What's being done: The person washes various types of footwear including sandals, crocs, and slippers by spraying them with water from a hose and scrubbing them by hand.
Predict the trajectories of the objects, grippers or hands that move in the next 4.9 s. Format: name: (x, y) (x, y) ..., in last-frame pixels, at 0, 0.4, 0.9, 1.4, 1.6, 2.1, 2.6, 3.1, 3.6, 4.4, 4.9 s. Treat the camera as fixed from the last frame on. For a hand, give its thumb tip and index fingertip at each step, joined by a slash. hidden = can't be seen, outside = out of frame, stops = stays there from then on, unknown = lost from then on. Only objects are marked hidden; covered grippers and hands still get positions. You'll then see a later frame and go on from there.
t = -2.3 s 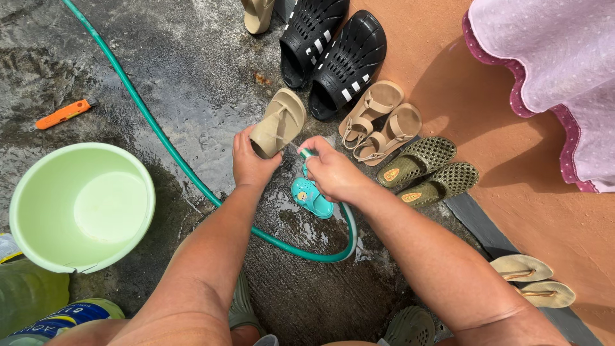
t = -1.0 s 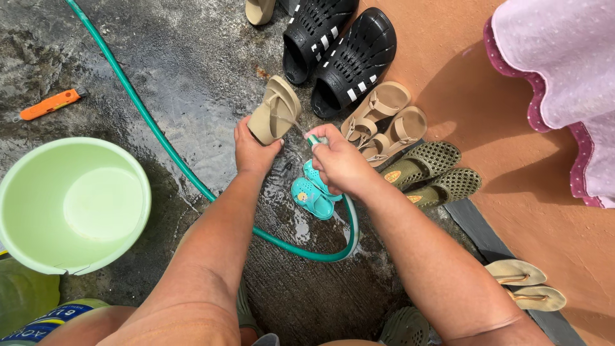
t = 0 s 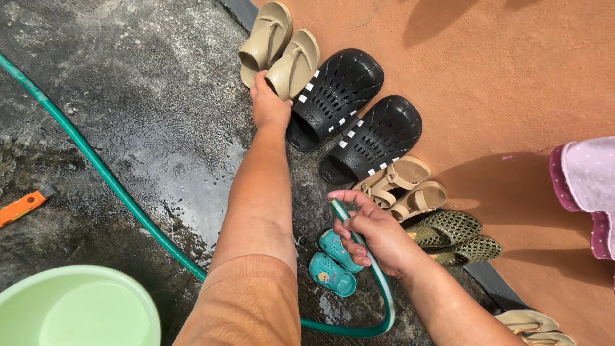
beige wedge flip-flop: (293, 65) (294, 65) (337, 179) stops
green garden hose: (332, 329) (329, 331) outside outside outside (440, 327) outside outside outside outside outside
flat cream sandal with thin gold straps: (550, 339) (550, 339) (550, 339) (550, 339) outside outside (577, 338) (304, 224) (279, 239) (288, 239) (309, 238)
flat cream sandal with thin gold straps: (525, 322) (525, 322) (525, 322) (525, 322) (548, 323) (539, 329) (551, 305) (279, 247) (254, 258) (259, 272) (259, 272)
left hand: (291, 104)/(264, 73) (288, 106)/(254, 70) (408, 268)/(412, 251) outside outside outside outside (323, 256)/(314, 246) (292, 276)/(292, 247) (295, 257)/(293, 246) (313, 246)/(308, 237)
right hand: (348, 226)/(331, 199) (353, 233)/(339, 205) (413, 274)/(406, 250) (449, 342)/(445, 325) (448, 337)/(445, 314) (439, 338)/(437, 313) (437, 345)/(426, 334) outside/(365, 342) (376, 345)/(363, 329) (388, 343)/(374, 327) (394, 337)/(380, 318)

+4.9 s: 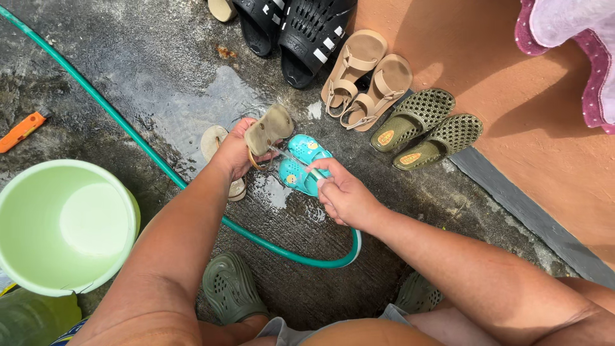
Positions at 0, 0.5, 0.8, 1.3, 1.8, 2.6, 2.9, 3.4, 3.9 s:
green garden hose: (259, 241) (260, 241) (262, 241) (259, 246) (256, 245) (261, 255) (263, 259) (269, 261) (274, 254)
flat cream sandal with thin gold straps: (268, 132) (269, 139) (255, 157) (253, 156) (253, 156) (253, 156) (253, 156) (259, 138) (261, 141)
flat cream sandal with thin gold straps: (219, 156) (219, 156) (219, 156) (219, 157) (231, 182) (227, 181) (230, 169) (224, 144) (226, 141)
left hand: (268, 134)/(263, 126) (265, 134)/(268, 129) (257, 154)/(262, 141) (238, 164)/(228, 159) (240, 179)/(233, 177) (252, 164)/(240, 160) (250, 159)/(246, 158) (257, 161)/(238, 154) (252, 144)/(247, 139)
right hand: (321, 186)/(309, 172) (321, 178)/(309, 166) (320, 183)/(309, 173) (304, 199)/(294, 189) (302, 210)/(292, 205) (303, 205)/(294, 197) (313, 201)/(303, 190) (316, 194)/(306, 185) (325, 189)/(313, 180)

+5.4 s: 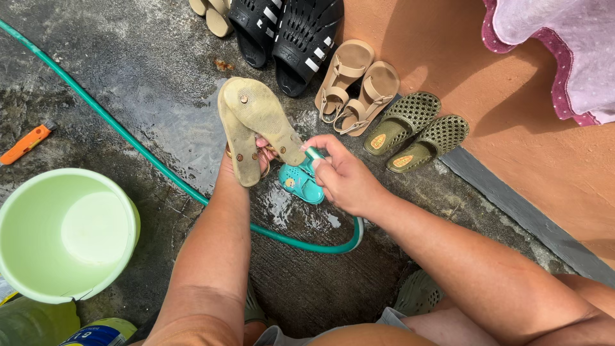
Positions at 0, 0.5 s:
flat cream sandal with thin gold straps: (265, 118) (290, 127)
flat cream sandal with thin gold straps: (239, 137) (262, 140)
left hand: (257, 127)/(259, 124) (271, 127)/(280, 127)
right hand: (313, 164)/(303, 150) (331, 175)/(321, 159)

